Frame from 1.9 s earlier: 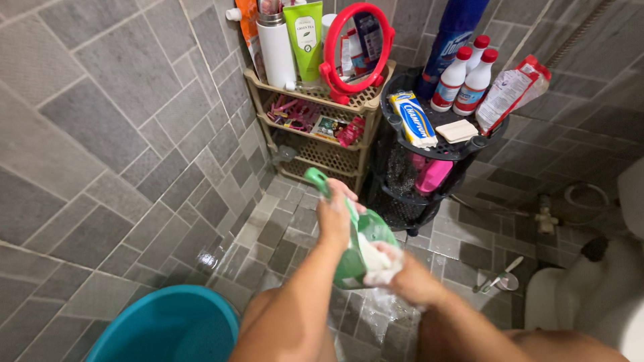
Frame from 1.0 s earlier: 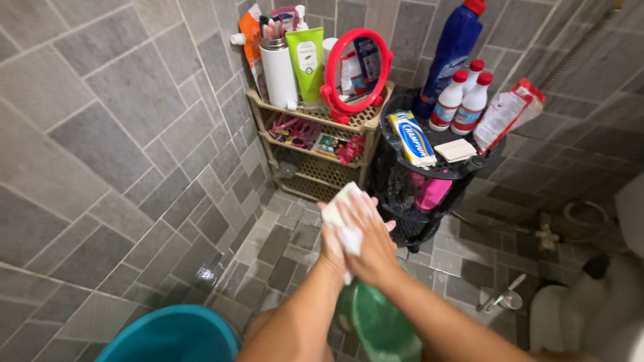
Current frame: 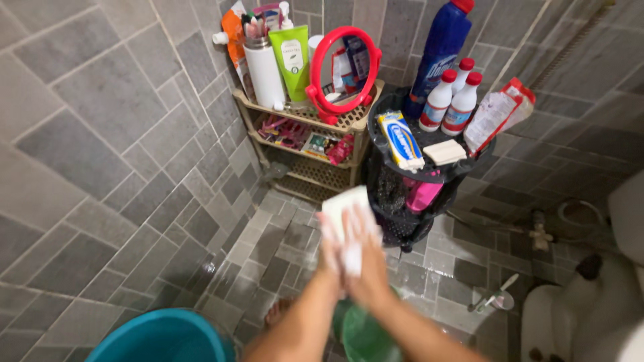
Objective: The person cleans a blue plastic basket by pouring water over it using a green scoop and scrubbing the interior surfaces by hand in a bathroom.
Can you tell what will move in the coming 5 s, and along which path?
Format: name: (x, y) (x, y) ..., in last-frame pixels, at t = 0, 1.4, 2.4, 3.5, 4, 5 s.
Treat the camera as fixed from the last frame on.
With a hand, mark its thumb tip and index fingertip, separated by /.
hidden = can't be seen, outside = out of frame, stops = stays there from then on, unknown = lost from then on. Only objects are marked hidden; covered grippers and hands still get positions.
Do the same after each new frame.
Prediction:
green plastic scoop: (366, 332) (335, 288) (274, 294) outside (226, 349) (256, 244)
pale rectangular sponge: (347, 210) (413, 248) (327, 284) hidden hidden (330, 349)
blue plastic bucket: (161, 341) (161, 341) (161, 341) outside outside (192, 350)
left hand: (315, 221)/(348, 214) (321, 226)/(323, 230) (255, 320)/(249, 315) outside outside (307, 313)/(305, 303)
right hand: (338, 246)/(347, 213) (424, 263)/(423, 251) (331, 284)/(330, 278) outside (237, 344)/(225, 336) (291, 258)/(284, 253)

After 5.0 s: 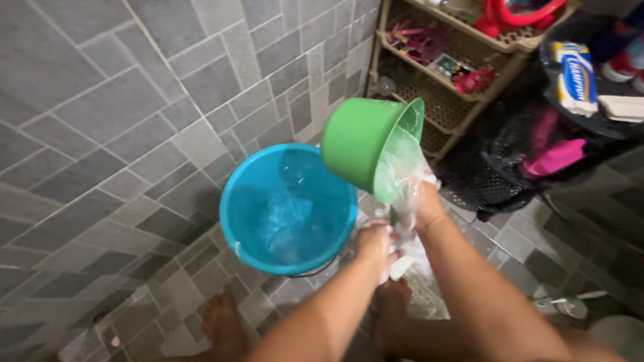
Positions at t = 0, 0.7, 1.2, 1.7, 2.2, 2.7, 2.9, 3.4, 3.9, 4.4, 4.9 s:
green plastic scoop: (372, 147) (406, 183) (407, 198) (398, 196) (449, 208) (417, 179) (414, 176) (398, 189) (427, 234) (431, 218) (331, 196)
left hand: (390, 230)/(389, 221) (408, 207)/(406, 220) (389, 234)/(382, 235) (385, 214)/(402, 231) (399, 221)/(411, 241) (399, 218)/(395, 233) (402, 224)/(388, 219) (396, 239)/(384, 228) (404, 237)/(415, 262) (361, 294)/(358, 296) (247, 263)/(246, 266)
right hand: (402, 173)/(394, 167) (432, 212)/(425, 210) (432, 221)/(423, 214) (439, 191)/(433, 179) (476, 174)/(447, 180) (429, 210)/(406, 207) (434, 215)/(422, 208) (425, 206)/(422, 207) (430, 249)/(429, 248) (439, 188)/(433, 189) (362, 189)/(349, 177)

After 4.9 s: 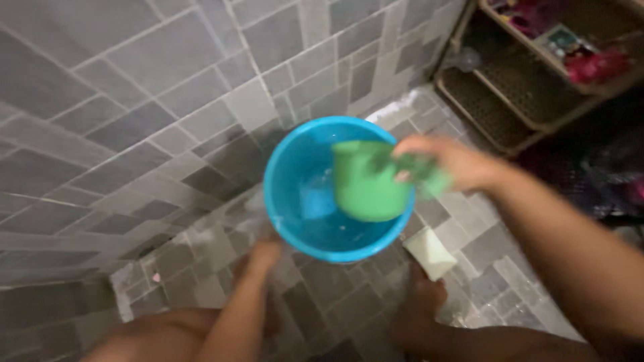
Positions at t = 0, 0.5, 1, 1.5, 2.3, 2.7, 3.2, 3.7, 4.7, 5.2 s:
green plastic scoop: (371, 181) (346, 217) (333, 170) (443, 109) (613, 273) outside (560, 151) (507, 169) (539, 189) (539, 189)
blue plastic bucket: (337, 189) (334, 193) (329, 186) (329, 186) (329, 186) (329, 186) (329, 186) (334, 182) (422, 172) (409, 155)
left hand: (272, 229)/(271, 231) (285, 206)/(274, 198) (296, 240)/(289, 254) (269, 167)/(273, 157) (531, 212)/(516, 195) (545, 138)/(520, 141) (521, 110)/(496, 97) (294, 162)/(276, 130) (412, 165)/(404, 128) (518, 179)/(505, 176)
right hand: (409, 179)/(396, 162) (339, 210)/(340, 206) (342, 200)/(340, 192) (457, 90)/(454, 86) (636, 279)/(618, 266) outside (561, 173)/(557, 158) (521, 189)/(515, 174) (470, 202)/(480, 193) (464, 206)/(470, 204)

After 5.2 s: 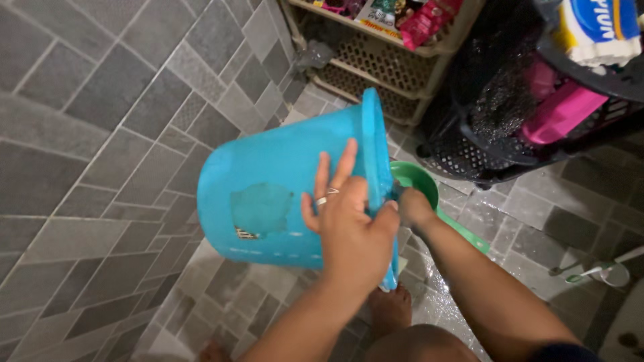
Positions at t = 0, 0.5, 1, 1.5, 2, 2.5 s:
blue plastic bucket: (297, 193) (316, 179) (329, 179) (345, 199) (285, 185) (300, 184)
left hand: (391, 208)/(376, 211) (429, 203)/(419, 200) (446, 219)/(437, 215) (298, 198)/(298, 192) (240, 242)/(234, 234) (279, 260)/(249, 249)
right hand: (386, 208)/(393, 201) (375, 207)/(374, 205) (378, 225)/(376, 214) (443, 215)/(454, 204) (487, 239)/(502, 220) (375, 286)/(364, 264)

